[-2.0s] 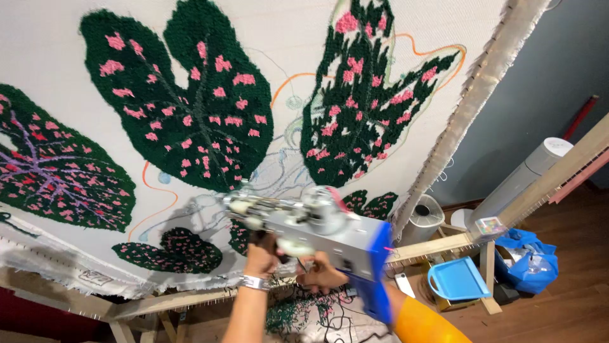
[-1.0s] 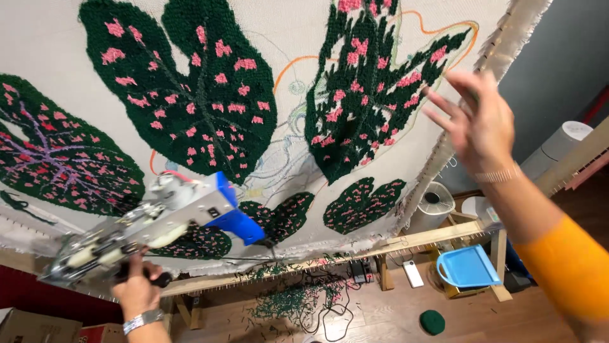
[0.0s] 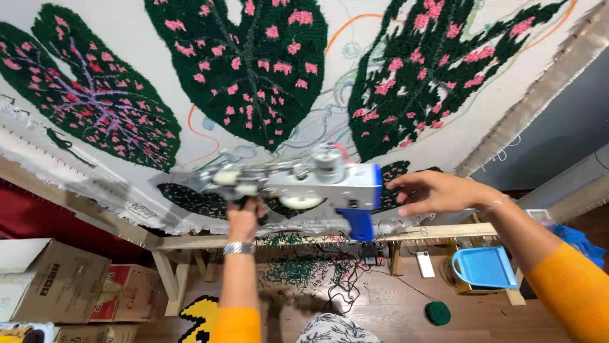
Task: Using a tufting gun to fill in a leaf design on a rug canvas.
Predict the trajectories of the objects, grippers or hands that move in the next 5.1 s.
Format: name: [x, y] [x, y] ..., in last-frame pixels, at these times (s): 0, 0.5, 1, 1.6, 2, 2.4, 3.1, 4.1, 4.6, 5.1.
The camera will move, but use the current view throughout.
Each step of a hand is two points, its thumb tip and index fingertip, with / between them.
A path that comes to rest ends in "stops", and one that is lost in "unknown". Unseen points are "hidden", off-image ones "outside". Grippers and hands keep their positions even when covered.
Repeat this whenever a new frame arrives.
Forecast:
silver and blue tufting gun: [304, 183] [419, 185] [477, 211] [502, 224] [491, 224] [477, 227] [437, 211] [415, 207] [404, 197] [462, 210]
left hand: [256, 194]/[251, 190] [345, 179]/[342, 182] [392, 189]/[400, 189] [410, 186]/[419, 186] [406, 192]/[412, 195] [409, 194]/[410, 194] [395, 181]/[393, 181] [402, 162]/[407, 160] [403, 162]/[407, 158] [399, 180]/[403, 180]
right hand: [404, 215]/[391, 191] [439, 223]/[432, 218] [488, 251]/[485, 243] [507, 260]/[488, 256] [498, 263]/[492, 260] [481, 262]/[482, 259] [433, 255]/[437, 259] [405, 251]/[412, 245] [416, 248]/[424, 231] [462, 261]/[468, 251]

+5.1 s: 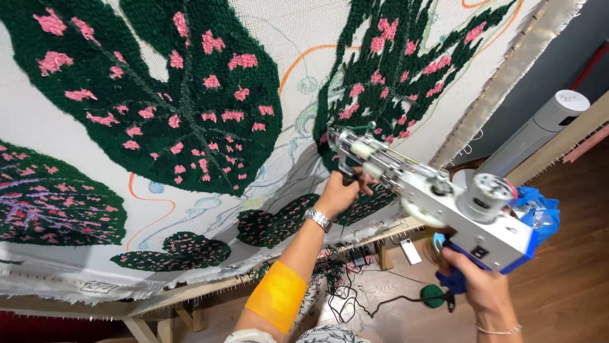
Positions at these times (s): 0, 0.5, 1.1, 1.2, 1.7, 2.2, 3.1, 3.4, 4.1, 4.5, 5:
silver and blue tufting gun: [433, 198] [461, 203] [440, 208] [437, 209] [395, 202] [380, 204] [440, 218] [441, 219] [430, 217] [424, 215] [388, 202]
left hand: [365, 178]/[369, 177] [376, 183]/[382, 176] [374, 189]/[373, 192] [372, 191]/[372, 192] [346, 176]/[352, 173] [344, 168]/[335, 181] [375, 185]/[374, 183] [377, 187]/[372, 188] [368, 193]/[368, 194] [362, 191]/[364, 191] [348, 170]/[349, 173]
right hand: [446, 252]/[448, 239] [472, 259]/[469, 241] [448, 257]/[445, 244] [446, 256]/[441, 243] [399, 258]/[404, 255] [375, 262]/[380, 256] [441, 275]/[441, 265] [444, 277]/[441, 272] [435, 271]/[433, 254] [429, 265]/[426, 250] [391, 260]/[396, 253]

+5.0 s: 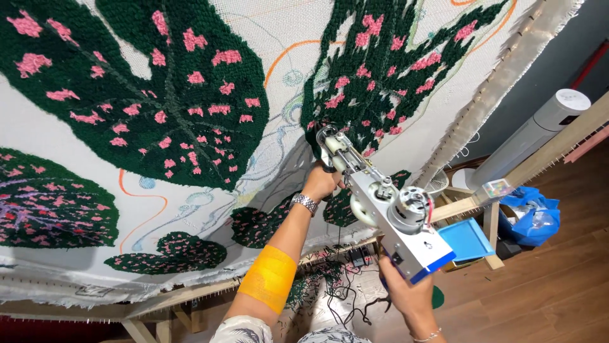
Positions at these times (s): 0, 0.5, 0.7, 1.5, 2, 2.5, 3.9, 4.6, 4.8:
silver and blue tufting gun: [383, 202] [382, 201] [385, 200] [443, 214] [424, 212] [419, 212] [378, 204] stops
left hand: [342, 170]/[343, 173] [340, 170]/[341, 174] [344, 164]/[341, 165] [376, 174]/[368, 179] [368, 183]/[366, 180] [365, 183]/[361, 185] [354, 168]/[352, 161] [361, 165]/[358, 165] [354, 167]/[360, 162]
right hand: [385, 260]/[389, 254] [381, 258]/[384, 258] [382, 257]/[385, 250] [443, 273]/[441, 263] [427, 270]/[425, 259] [423, 268]/[421, 253] [381, 266]/[384, 259] [383, 271]/[384, 261] [387, 270]/[390, 256]

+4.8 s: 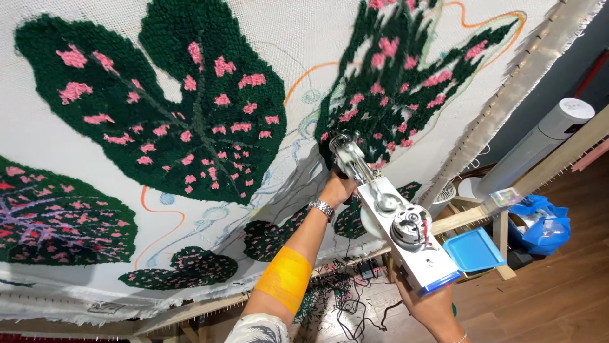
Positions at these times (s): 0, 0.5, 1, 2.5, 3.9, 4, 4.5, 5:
silver and blue tufting gun: [388, 212] [399, 209] [428, 234] [424, 221] [462, 213] [469, 214] [479, 216] [463, 219]
left hand: [362, 174]/[368, 169] [359, 176]/[361, 175] [376, 196]/[376, 196] [376, 192]/[373, 195] [387, 178]/[384, 182] [390, 177]/[384, 180] [330, 142]/[339, 143] [344, 164]/[346, 168]
right hand: [397, 275]/[400, 261] [401, 274]/[406, 265] [434, 300]/[434, 275] [428, 281]/[428, 265] [464, 274]/[458, 251] [467, 274]/[458, 250] [477, 277]/[465, 251] [465, 279]/[460, 258]

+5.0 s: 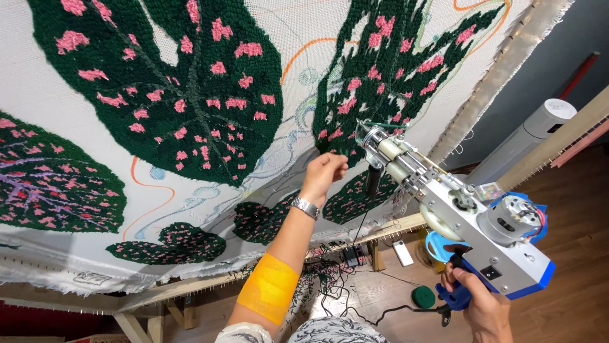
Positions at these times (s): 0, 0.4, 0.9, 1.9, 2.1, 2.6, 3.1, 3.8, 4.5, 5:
silver and blue tufting gun: [457, 212] [458, 216] [449, 215] [457, 218] [454, 220] [450, 221] [447, 213] [392, 198] [392, 196] [405, 192]
left hand: [339, 156]/[341, 160] [331, 136]/[337, 139] [322, 138]/[322, 142] [378, 189]/[384, 181] [384, 192]/[384, 190] [386, 198]/[381, 200] [386, 199]/[380, 196] [350, 167]/[346, 174] [343, 177]/[342, 179] [363, 163]/[358, 162]
right hand: [457, 272]/[452, 251] [455, 275]/[448, 257] [447, 273]/[446, 269] [464, 277]/[455, 262] [464, 277]/[457, 262] [461, 275]/[448, 259] [453, 271]/[440, 254] [383, 246]/[381, 243] [384, 243]/[383, 240] [397, 248]/[397, 246]

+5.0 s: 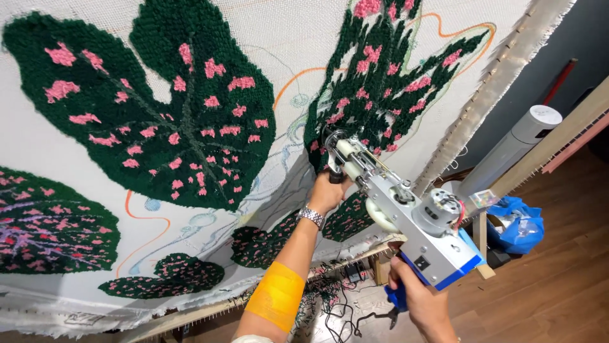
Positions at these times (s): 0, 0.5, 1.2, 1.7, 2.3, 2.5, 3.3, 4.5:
silver and blue tufting gun: [398, 205] [437, 215] [431, 219] [420, 212] [385, 210] [387, 209] [431, 217] [451, 216]
left hand: [354, 178]/[350, 176] [372, 187]/[371, 191] [372, 197]/[369, 201] [368, 196]/[367, 196] [347, 181]/[341, 183] [345, 183]/[345, 176] [364, 185]/[359, 180] [380, 191]/[377, 190]
right hand: [394, 261]/[394, 259] [442, 276]/[440, 269] [440, 273]/[437, 262] [429, 267]/[430, 260] [383, 264]/[382, 257] [385, 264]/[384, 256] [435, 274]/[433, 268] [457, 274]/[451, 257]

